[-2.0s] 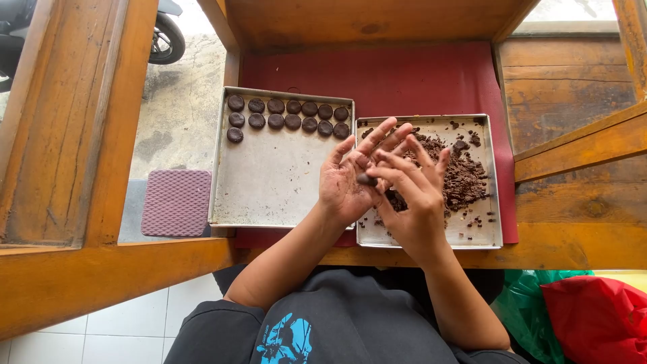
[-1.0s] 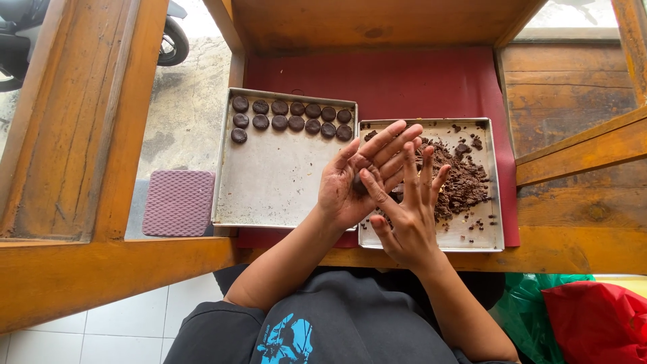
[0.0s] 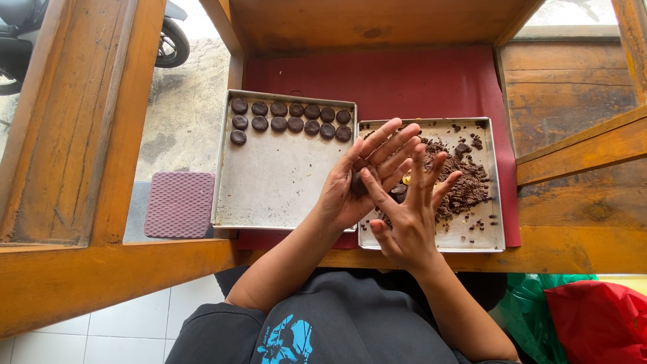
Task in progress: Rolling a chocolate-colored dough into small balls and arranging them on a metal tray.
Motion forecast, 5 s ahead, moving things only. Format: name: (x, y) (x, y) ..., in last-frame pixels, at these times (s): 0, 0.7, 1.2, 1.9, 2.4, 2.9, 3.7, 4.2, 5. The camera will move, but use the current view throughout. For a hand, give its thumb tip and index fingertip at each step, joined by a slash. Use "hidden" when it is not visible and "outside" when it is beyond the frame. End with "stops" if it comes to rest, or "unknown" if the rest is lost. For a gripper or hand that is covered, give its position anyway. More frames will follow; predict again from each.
round chocolate dough disc: (359, 183) (354, 183) (363, 191) (363, 190) (337, 145) (260, 140) stops
left hand: (358, 139)/(399, 120) (348, 134)/(394, 117) (346, 136)/(403, 122) (347, 139)/(400, 124) (301, 166)/(312, 144) (272, 204)/(281, 189) (311, 194)/(320, 187) (333, 191)/(342, 187) (332, 192)/(342, 190)
right hand: (369, 223)/(364, 171) (360, 225)/(354, 174) (359, 201)/(361, 172) (369, 192)/(364, 166) (336, 151)/(332, 131) (257, 138)/(257, 130) (458, 143)/(450, 135) (450, 202)/(454, 164) (474, 182)/(457, 173)

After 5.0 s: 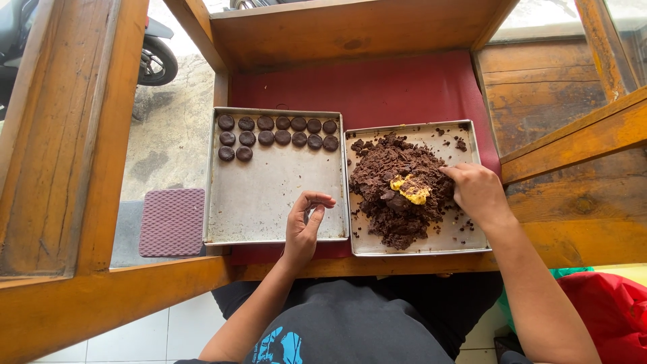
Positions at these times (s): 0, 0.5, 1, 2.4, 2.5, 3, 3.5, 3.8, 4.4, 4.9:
right hand: (462, 184)/(444, 176) (440, 189)/(435, 160) (444, 183)/(430, 164) (449, 167)/(427, 162) (447, 165)/(427, 162) (436, 166)/(422, 155) (433, 167)/(434, 159) (437, 168)/(442, 148) (447, 164)/(449, 151) (463, 162)/(449, 169)

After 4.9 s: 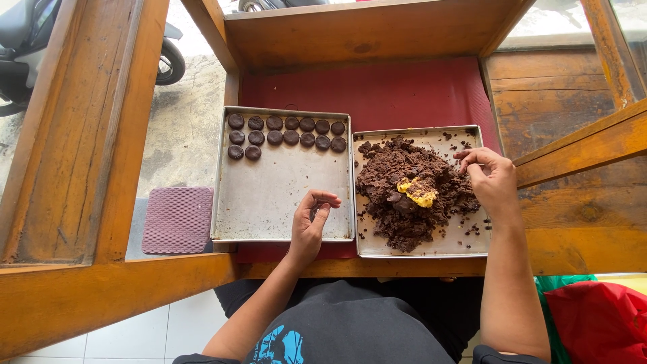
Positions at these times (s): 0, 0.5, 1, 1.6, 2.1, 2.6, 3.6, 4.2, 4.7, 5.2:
small lump of chocolate dough: hidden hidden hidden (450, 164) (456, 162) (464, 159) (457, 158) (449, 154) (443, 161) (412, 188)
right hand: (470, 168)/(456, 174) (445, 167)/(453, 164) (434, 172)/(432, 155) (441, 164)/(440, 155) (454, 162)/(449, 151) (465, 153)/(461, 148) (453, 159)/(451, 155) (459, 145)/(447, 137) (456, 153)/(443, 149) (418, 186)/(408, 182)

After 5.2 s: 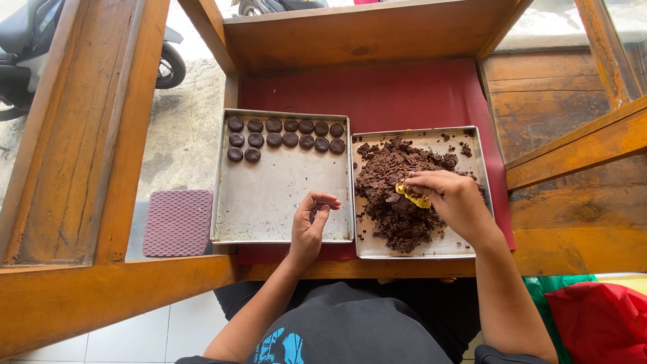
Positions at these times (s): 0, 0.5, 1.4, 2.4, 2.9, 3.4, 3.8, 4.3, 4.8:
small lump of chocolate dough: (411, 189) (414, 177) (408, 168) (384, 181) (384, 183) (384, 185) (385, 187) (395, 188) (399, 192)
left hand: (327, 204)/(335, 202) (327, 204)/(335, 202) (336, 200)/(346, 195) (375, 139)/(405, 129) (389, 152)/(409, 139) (375, 175)/(378, 137) (379, 148)/(424, 146) (396, 145)/(429, 130) (401, 147)/(436, 137)
right hand: (417, 186)/(407, 182) (417, 177)/(409, 172) (416, 165)/(403, 158) (383, 184)/(379, 168) (382, 169)/(376, 119) (377, 183)/(370, 148) (382, 195)/(376, 173) (406, 184)/(393, 174) (404, 188)/(393, 180)

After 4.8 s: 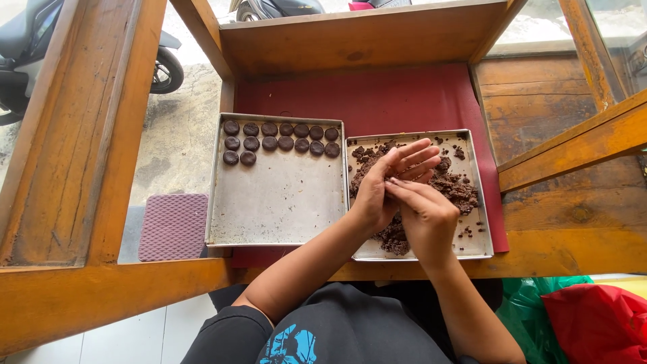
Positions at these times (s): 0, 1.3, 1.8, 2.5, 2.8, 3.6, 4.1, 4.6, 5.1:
small lump of chocolate dough: (390, 193) (388, 180) (386, 179) (382, 188) (379, 191) hidden hidden hidden hidden
left hand: (391, 149)/(427, 139) (374, 148)/(410, 133) (376, 145)/(410, 134) (373, 146)/(415, 138) (369, 147)/(407, 136) (349, 194)/(375, 137) (368, 162)/(400, 150) (366, 151)/(403, 142) (366, 151)/(407, 145)
right hand: (395, 188)/(384, 180) (393, 181)/(384, 169) (398, 183)/(393, 160) (386, 188)/(375, 180) (381, 189)/(370, 185) (354, 186)/(344, 140) (349, 198)/(353, 136) (319, 240)/(318, 172) (334, 215)/(334, 147)

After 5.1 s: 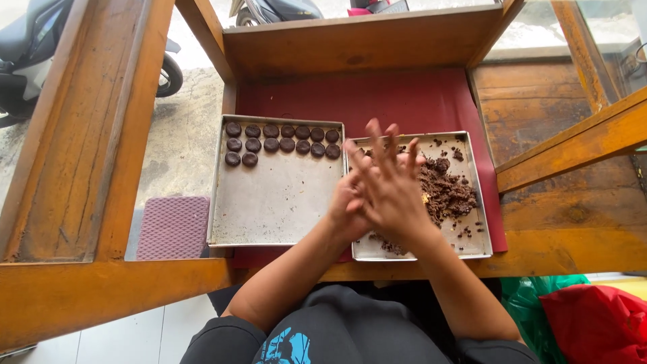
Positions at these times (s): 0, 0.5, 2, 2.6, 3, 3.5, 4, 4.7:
left hand: (369, 153)/(409, 147) (364, 151)/(397, 148) (352, 156)/(385, 148) (351, 154)/(391, 150) (342, 151)/(382, 146) (356, 158)/(394, 156) (336, 150)/(376, 144) (336, 154)/(377, 147)
right hand: (339, 216)/(338, 149) (323, 235)/(317, 164) (338, 244)/(324, 167) (335, 246)/(327, 215) (354, 231)/(349, 197) (351, 218)/(350, 178) (352, 225)/(349, 190) (356, 225)/(349, 186)

